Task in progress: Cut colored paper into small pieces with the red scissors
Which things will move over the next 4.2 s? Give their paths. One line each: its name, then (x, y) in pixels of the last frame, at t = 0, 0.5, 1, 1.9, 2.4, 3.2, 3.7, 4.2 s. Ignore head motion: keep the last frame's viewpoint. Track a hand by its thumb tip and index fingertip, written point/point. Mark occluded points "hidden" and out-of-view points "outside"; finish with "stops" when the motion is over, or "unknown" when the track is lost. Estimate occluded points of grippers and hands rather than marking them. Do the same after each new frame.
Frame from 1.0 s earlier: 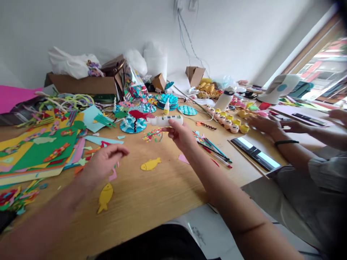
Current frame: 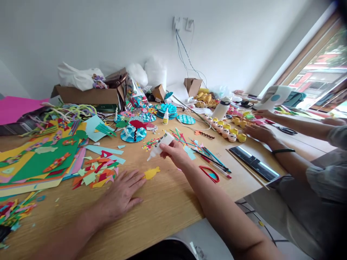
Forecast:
white glue bottle: (162, 145) (156, 152) (153, 157) (149, 160) stops
right hand: (159, 144)/(159, 147) (149, 157)/(152, 155) (146, 164)/(150, 157) (143, 166)/(148, 161) stops

